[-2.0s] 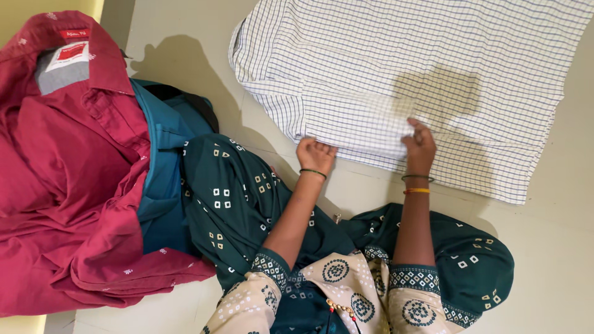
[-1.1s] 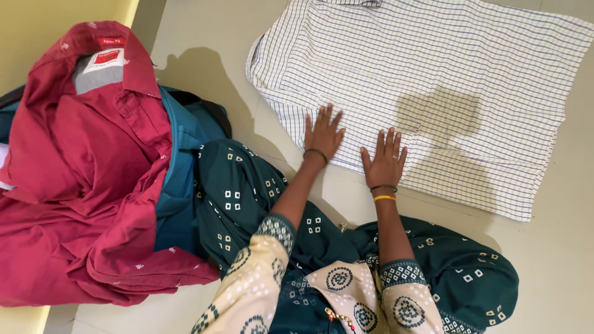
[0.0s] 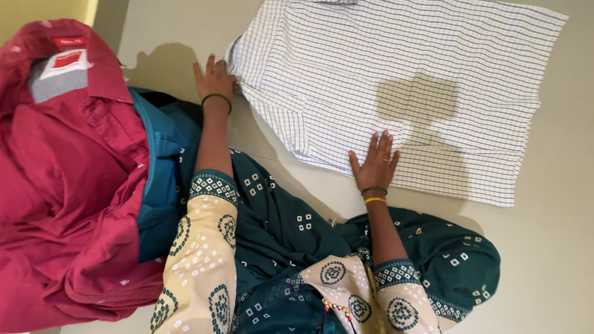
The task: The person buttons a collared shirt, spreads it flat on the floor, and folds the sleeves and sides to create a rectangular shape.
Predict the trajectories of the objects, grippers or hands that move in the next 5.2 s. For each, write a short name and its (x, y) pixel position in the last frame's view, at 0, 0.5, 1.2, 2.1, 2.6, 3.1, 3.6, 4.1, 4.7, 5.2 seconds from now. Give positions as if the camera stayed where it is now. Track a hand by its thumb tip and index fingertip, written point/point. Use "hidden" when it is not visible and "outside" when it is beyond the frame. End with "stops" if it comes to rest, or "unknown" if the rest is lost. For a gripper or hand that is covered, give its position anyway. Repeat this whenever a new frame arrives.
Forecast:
left hand: (234, 87)/(234, 84) (340, 150)/(345, 135) (329, 139)/(305, 114) (342, 146)/(332, 119) (344, 157)/(345, 133) (344, 156)/(345, 133) (339, 157)/(339, 133) (342, 157)/(344, 135) (340, 158)/(339, 135) (332, 146)/(318, 122)
right hand: (351, 152)/(378, 134) (347, 158)/(363, 139) (373, 153)/(410, 150) (360, 156)/(386, 141) (351, 159)/(378, 142) (348, 153)/(376, 135) (363, 159)/(398, 148) (344, 162)/(365, 142) (344, 163)/(365, 142) (353, 159)/(376, 141)

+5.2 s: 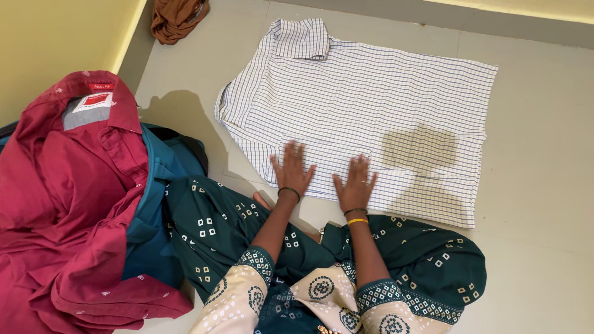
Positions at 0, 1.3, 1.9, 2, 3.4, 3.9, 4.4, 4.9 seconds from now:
left hand: (315, 165)/(302, 145) (317, 166)/(304, 148) (329, 176)/(327, 158) (322, 171)/(314, 151) (305, 144)/(302, 135) (311, 80)/(298, 68) (319, 64)/(310, 44) (287, 33)/(284, 41)
right hand: (333, 176)/(354, 160) (342, 175)/(368, 162) (331, 179)/(346, 162) (342, 175)/(359, 162) (374, 156)/(394, 145) (413, 109)/(424, 91) (446, 77)/(449, 58) (461, 91)/(464, 90)

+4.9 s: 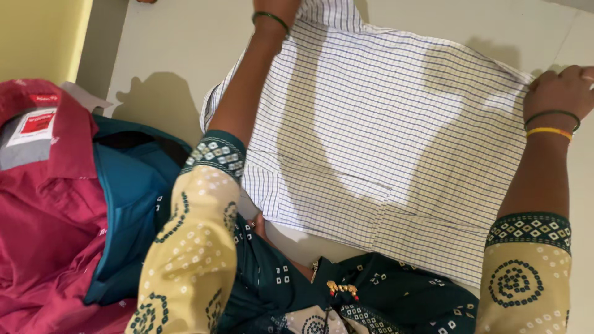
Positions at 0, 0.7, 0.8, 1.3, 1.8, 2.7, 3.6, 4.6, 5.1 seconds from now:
white checked collared shirt: (381, 147) (384, 178) (387, 178) (385, 173) (375, 186) (373, 175) (372, 165) (360, 155) (364, 152)
left hand: outside/(291, 3) (271, 130)/(289, 127) (263, 131)/(281, 125) (244, 129)/(272, 122) (210, 26)/(230, 25) (234, 140)/(238, 125) (290, 104)/(285, 92) (273, 64)/(264, 68) (328, 146)/(328, 135)
right hand: (542, 93)/(546, 91) (516, 93)/(511, 75) (520, 96)/(518, 89) (546, 98)/(546, 110) (556, 145)/(554, 145) (483, 181)/(484, 168) (349, 135)/(368, 121) (359, 118)/(373, 103) (371, 82)/(379, 71)

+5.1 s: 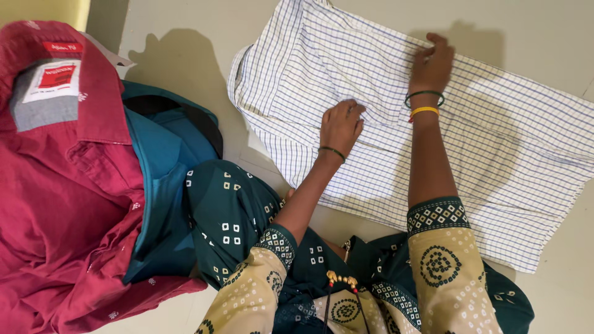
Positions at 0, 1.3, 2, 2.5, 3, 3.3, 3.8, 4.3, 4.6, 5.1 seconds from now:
white checked collared shirt: (399, 132) (411, 143) (411, 143) (409, 143) (412, 146) (410, 146) (402, 137) stops
left hand: (361, 121)/(363, 110) (354, 52)/(340, 13) (342, 81)/(333, 51) (346, 102)/(341, 121) (334, 97)/(340, 106) (276, 76)/(282, 72) (321, 128)/(316, 110) (378, 36)/(374, 36) (400, 32)/(403, 23) (342, 67)/(340, 29)
right hand: (414, 51)/(427, 39) (520, 129)/(564, 145) (361, 132)/(393, 102) (378, 112)/(397, 96) (380, 100)/(406, 71) (310, 152)/(295, 144) (352, 111)/(350, 114) (377, 113)/(374, 98) (383, 108)/(409, 95) (386, 121)/(414, 94)

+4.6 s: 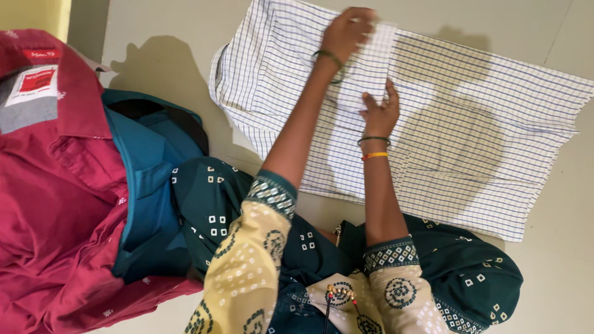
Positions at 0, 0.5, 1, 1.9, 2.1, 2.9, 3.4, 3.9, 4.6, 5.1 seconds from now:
left hand: (371, 18)/(374, 10) (321, 58)/(316, 21) (330, 38)/(317, 5) (370, 85)/(357, 50) (373, 80)/(360, 47) (291, 146)/(258, 145) (349, 170)/(332, 141) (343, 156)/(325, 128) (349, 156)/(331, 128) (341, 152)/(329, 126)
right hand: (365, 94)/(389, 80) (369, 107)/(392, 77) (348, 72)/(387, 47) (491, 107)/(539, 110) (554, 131)/outside (479, 219)/(513, 223) (396, 167)/(431, 148) (418, 152)/(446, 146) (369, 132)/(405, 113) (497, 185)/(518, 182)

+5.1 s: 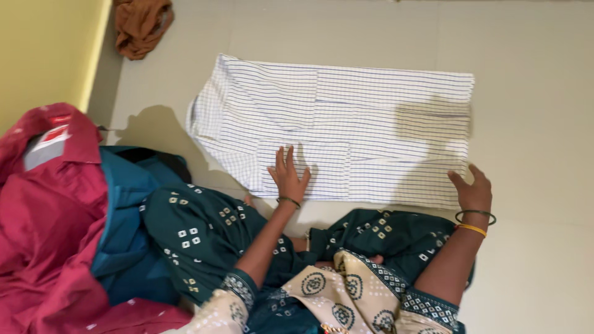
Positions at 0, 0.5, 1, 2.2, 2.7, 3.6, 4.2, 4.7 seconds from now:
white checked collared shirt: (334, 133) (327, 139) (335, 134) (302, 136) (299, 124) stops
left hand: (308, 170)/(292, 149) (381, 114)/(375, 106) (459, 92)/(469, 73) (338, 63)/(355, 63) (319, 64)/(327, 71) (363, 156)/(362, 137) (321, 164)/(303, 143) (322, 170)/(315, 150)
right hand: (447, 173)/(468, 167) (445, 206)/(468, 200) (449, 204)/(459, 204) (326, 181)/(335, 169) (306, 173)/(316, 144) (366, 157)/(375, 143) (344, 165)/(365, 149) (332, 173)/(347, 153)

